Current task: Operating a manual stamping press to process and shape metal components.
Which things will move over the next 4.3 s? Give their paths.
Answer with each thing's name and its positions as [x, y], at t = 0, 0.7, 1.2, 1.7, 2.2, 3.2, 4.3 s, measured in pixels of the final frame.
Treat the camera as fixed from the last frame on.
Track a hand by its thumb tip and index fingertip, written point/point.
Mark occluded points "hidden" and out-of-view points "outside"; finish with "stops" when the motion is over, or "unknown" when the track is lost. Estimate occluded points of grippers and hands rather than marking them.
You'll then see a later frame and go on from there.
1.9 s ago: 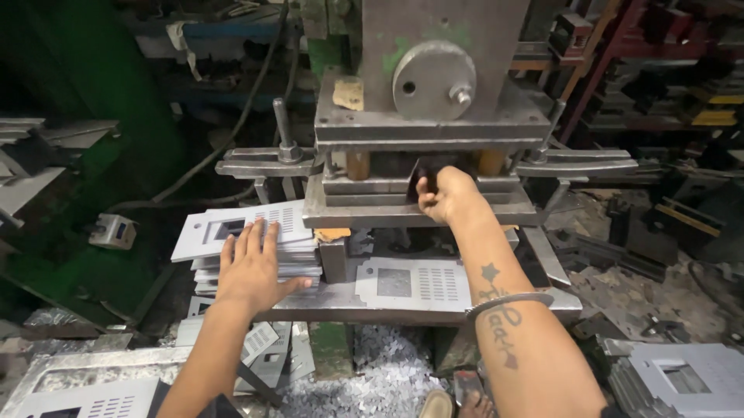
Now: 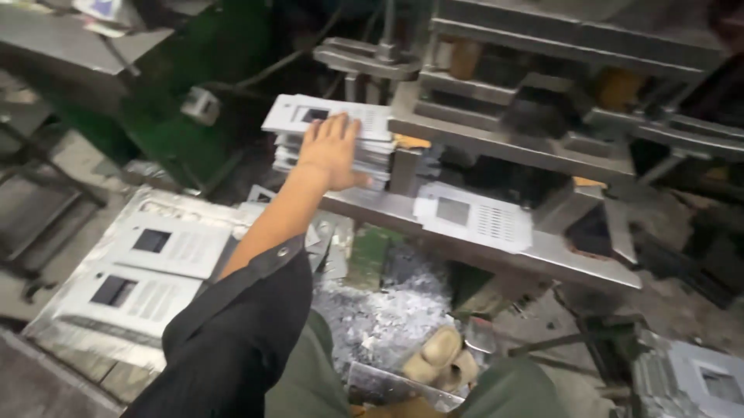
slotted metal plate: [330, 117] [327, 105] [322, 127] [488, 191] [543, 119] [539, 110] [536, 111]
left hand: [367, 177]/[352, 114] [304, 131]/[310, 119] [291, 163]/[301, 147] [434, 213]/[443, 171] [378, 197]/[354, 118] [378, 196]/[352, 118] [374, 182]/[351, 118]

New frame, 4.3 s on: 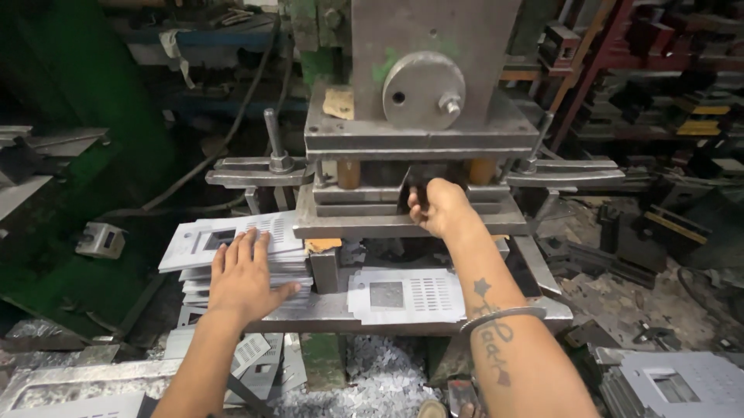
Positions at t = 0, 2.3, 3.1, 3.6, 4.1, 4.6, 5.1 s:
slotted metal plate: [428, 183] [403, 295] stops
slotted metal plate: [232, 239] [222, 312] [415, 188] [433, 184] stops
left hand: [296, 286]/[260, 230] [202, 373]/[211, 327] [285, 312]/[248, 230] [288, 309]/[249, 229] [289, 308]/[249, 230] [289, 302]/[249, 230] [288, 298]/[248, 230]
right hand: [424, 186]/[416, 186] outside [434, 207]/[430, 205] [421, 188]/[412, 192] [423, 191]/[418, 186] stops

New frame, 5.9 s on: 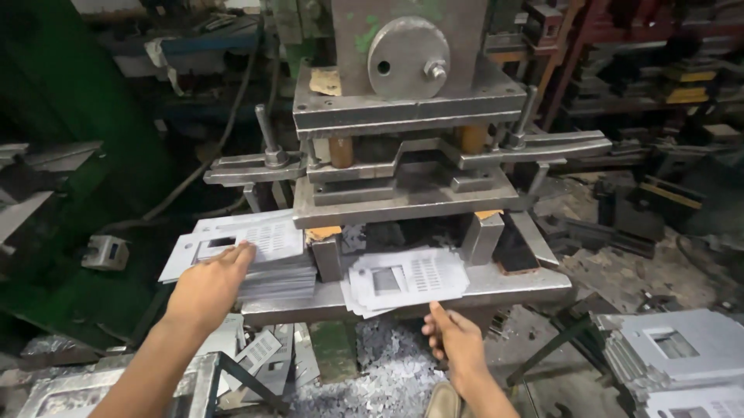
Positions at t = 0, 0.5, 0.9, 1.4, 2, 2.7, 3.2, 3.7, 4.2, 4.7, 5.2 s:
slotted metal plate: [235, 244] [228, 237] [232, 234] [181, 245] [411, 196] [422, 170] [423, 169] [423, 171] [407, 180] [406, 279] [406, 279]
slotted metal plate: hidden hidden hidden [221, 239] [221, 239] [221, 239] [221, 239] [224, 237] [192, 252] [258, 260] [410, 183]
left hand: [228, 275]/[246, 247] [239, 270]/[239, 249] [176, 259]/[179, 273] [99, 271]/[115, 274] [339, 212]/[358, 217] [245, 291]/[262, 291] [136, 273]/[165, 283] [152, 279]/[166, 289] [97, 299]/[116, 300] [171, 306]/[186, 304] [342, 216]/[361, 218]
right hand: [434, 306]/[429, 321] [441, 348]/[436, 360] [447, 364]/[442, 374] [450, 369]/[443, 372] [423, 225]/[411, 226] [423, 174]/[415, 168] [411, 179]/[405, 175] [414, 179]/[407, 176] [424, 185]/[422, 188] [437, 303]/[431, 316] [418, 200]/[407, 201]

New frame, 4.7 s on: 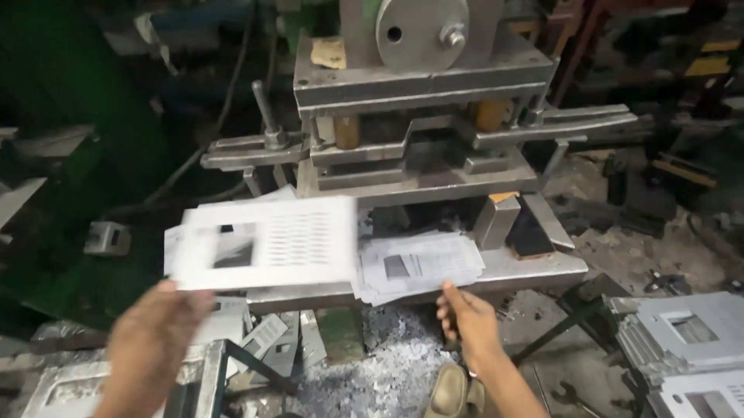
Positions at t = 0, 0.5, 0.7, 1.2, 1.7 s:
slotted metal plate: [267, 243] [425, 161] [432, 149] [442, 150] [442, 149]
left hand: [177, 289]/[193, 286] [352, 196]/[372, 198] [351, 258]/[369, 256] [209, 332]/[230, 336] [181, 256]/[196, 264]
right hand: [449, 286]/[443, 299] [431, 178]/[419, 180] [425, 159]/[416, 161] [439, 157]/[428, 152] [434, 155]/[424, 156]

